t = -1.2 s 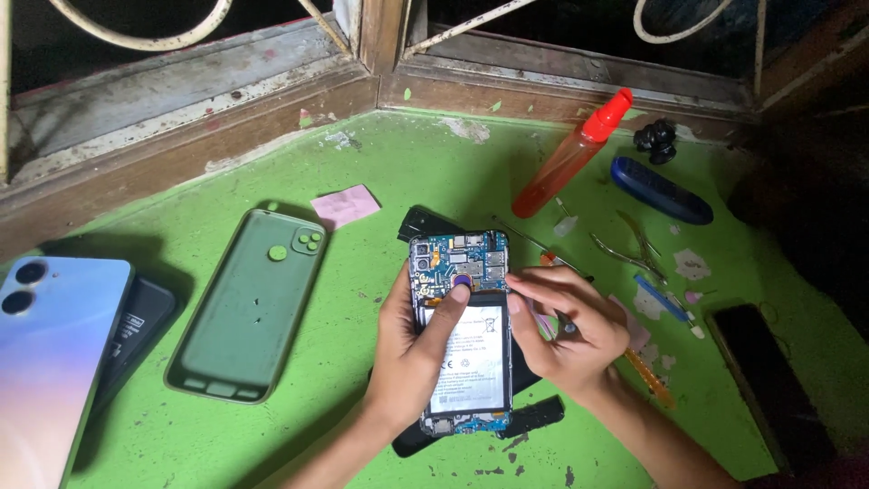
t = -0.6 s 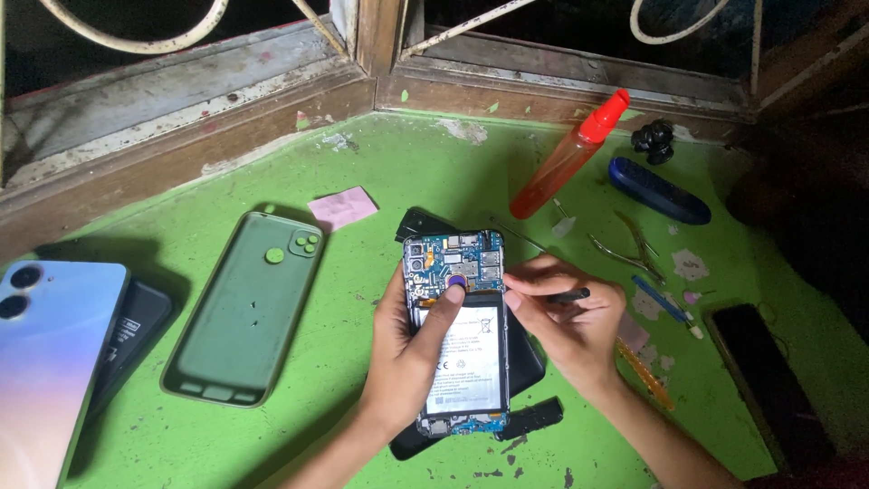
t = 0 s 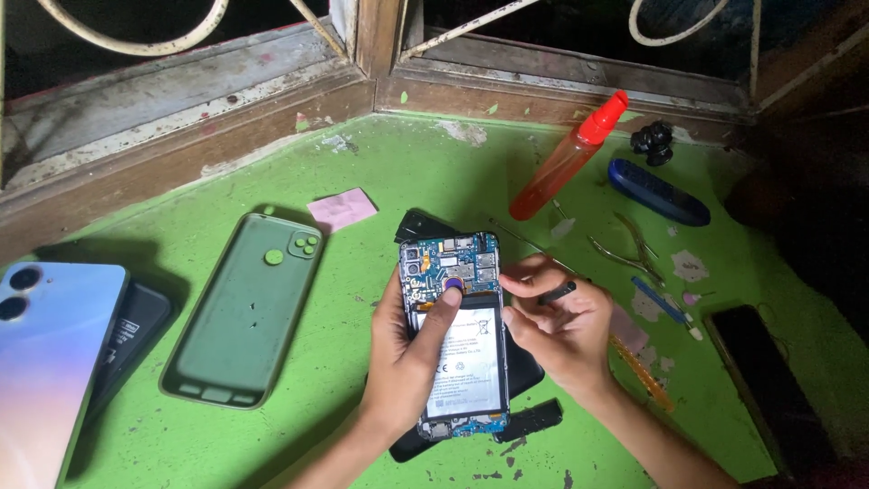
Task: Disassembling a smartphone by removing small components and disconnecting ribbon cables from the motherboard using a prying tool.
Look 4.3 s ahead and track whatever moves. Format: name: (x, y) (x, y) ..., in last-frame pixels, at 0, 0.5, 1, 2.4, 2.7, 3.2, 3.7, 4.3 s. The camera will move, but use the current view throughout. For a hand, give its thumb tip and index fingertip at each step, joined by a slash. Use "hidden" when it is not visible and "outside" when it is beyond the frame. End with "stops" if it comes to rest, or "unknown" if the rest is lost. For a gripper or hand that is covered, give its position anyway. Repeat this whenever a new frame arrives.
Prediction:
opened smartphone with exposed motherboard: (455, 336) (453, 334) (460, 338) (470, 346) stops
thin black prying tool: (555, 293) (551, 294) (562, 298) (576, 301) (574, 321) (553, 342) (570, 289) (565, 288)
left hand: (456, 290)/(454, 257) (451, 288)/(451, 259) (463, 294)/(460, 261) (476, 305)/(478, 272) (472, 299)/(471, 268) (468, 302)/(467, 270) (471, 302)/(474, 274) (470, 300)/(426, 240)
right hand: (502, 312)/(510, 294) (500, 314)/(506, 289) (504, 298)/(509, 291) (519, 299)/(531, 309) (512, 298)/(522, 293) (513, 308)/(517, 302) (518, 304)/(536, 316) (516, 304)/(528, 303)

